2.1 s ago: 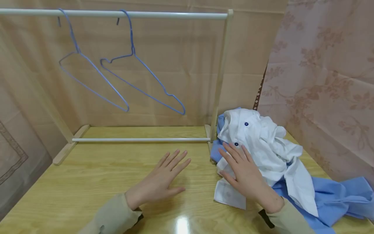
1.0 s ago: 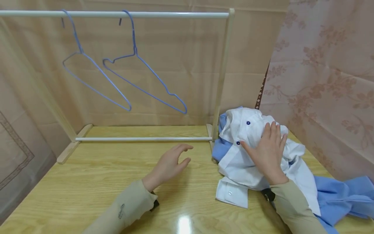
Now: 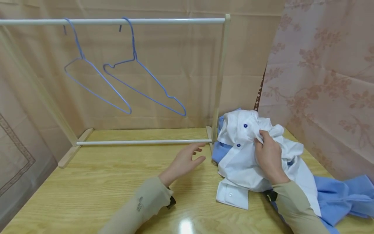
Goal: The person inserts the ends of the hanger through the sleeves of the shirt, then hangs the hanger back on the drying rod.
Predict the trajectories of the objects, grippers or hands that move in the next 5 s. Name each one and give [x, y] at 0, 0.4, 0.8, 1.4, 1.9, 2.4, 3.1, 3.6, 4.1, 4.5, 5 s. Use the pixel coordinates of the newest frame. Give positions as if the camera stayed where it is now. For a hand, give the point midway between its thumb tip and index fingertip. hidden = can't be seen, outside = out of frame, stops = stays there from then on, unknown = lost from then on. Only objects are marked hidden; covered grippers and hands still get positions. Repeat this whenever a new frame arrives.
white shirt with blue buttons: [251, 156] [252, 155] [249, 155] [259, 143] [257, 149] [257, 152] [257, 154] [238, 165] [238, 168] [235, 172] [234, 172]
left hand: [206, 149] [213, 145] [213, 145] [215, 143] [216, 145] [218, 147] [212, 151] [202, 142] [205, 145] [207, 152] [207, 158]
right hand: [259, 135] [260, 135] [256, 137] [243, 145] [234, 150] [229, 155] [225, 155] [232, 148] [242, 143] [237, 146] [236, 144]

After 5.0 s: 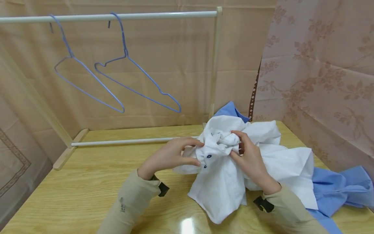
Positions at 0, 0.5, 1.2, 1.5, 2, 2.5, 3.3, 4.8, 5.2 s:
white shirt with blue buttons: [227, 169] [225, 179] [218, 188] [219, 187] [216, 183] [215, 180] [217, 178] [207, 180] [204, 180]
left hand: [202, 155] [198, 139] [197, 154] [192, 146] [179, 142] [167, 145] [175, 153] [172, 141] [170, 139]
right hand: [231, 141] [217, 155] [207, 168] [209, 168] [215, 168] [221, 169] [229, 151] [215, 186] [209, 197]

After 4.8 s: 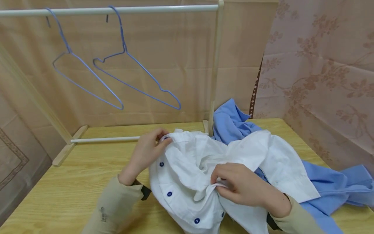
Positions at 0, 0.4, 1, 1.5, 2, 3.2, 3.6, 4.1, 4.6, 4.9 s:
white shirt with blue buttons: [207, 179] [204, 179] [208, 182] [212, 180] [221, 181] [224, 192] [223, 192] [224, 190] [223, 187] [223, 186]
left hand: [172, 139] [169, 137] [164, 135] [163, 135] [184, 156] [199, 174] [197, 154] [193, 156] [185, 155] [180, 145]
right hand: [215, 185] [209, 196] [216, 166] [240, 148] [264, 131] [230, 178] [229, 189] [232, 176] [237, 157] [239, 153]

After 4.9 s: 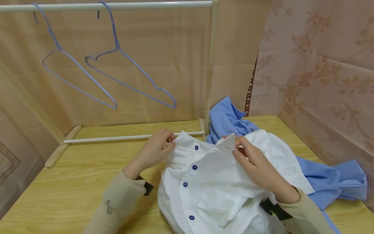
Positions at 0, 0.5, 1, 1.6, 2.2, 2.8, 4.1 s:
white shirt with blue buttons: [219, 184] [219, 186] [219, 188] [219, 188] [214, 186] [211, 182] [214, 177]
left hand: [176, 144] [173, 151] [176, 146] [185, 149] [176, 140] [172, 136] [175, 135]
right hand: [235, 151] [238, 157] [231, 157] [231, 157] [219, 163] [215, 141] [226, 111]

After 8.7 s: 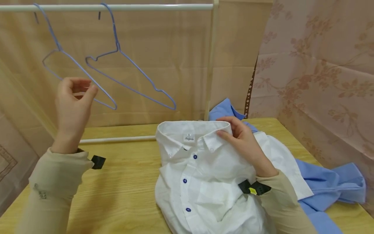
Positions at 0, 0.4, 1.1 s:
left hand: [94, 82] [76, 57] [68, 51]
right hand: [218, 126] [217, 127] [213, 133]

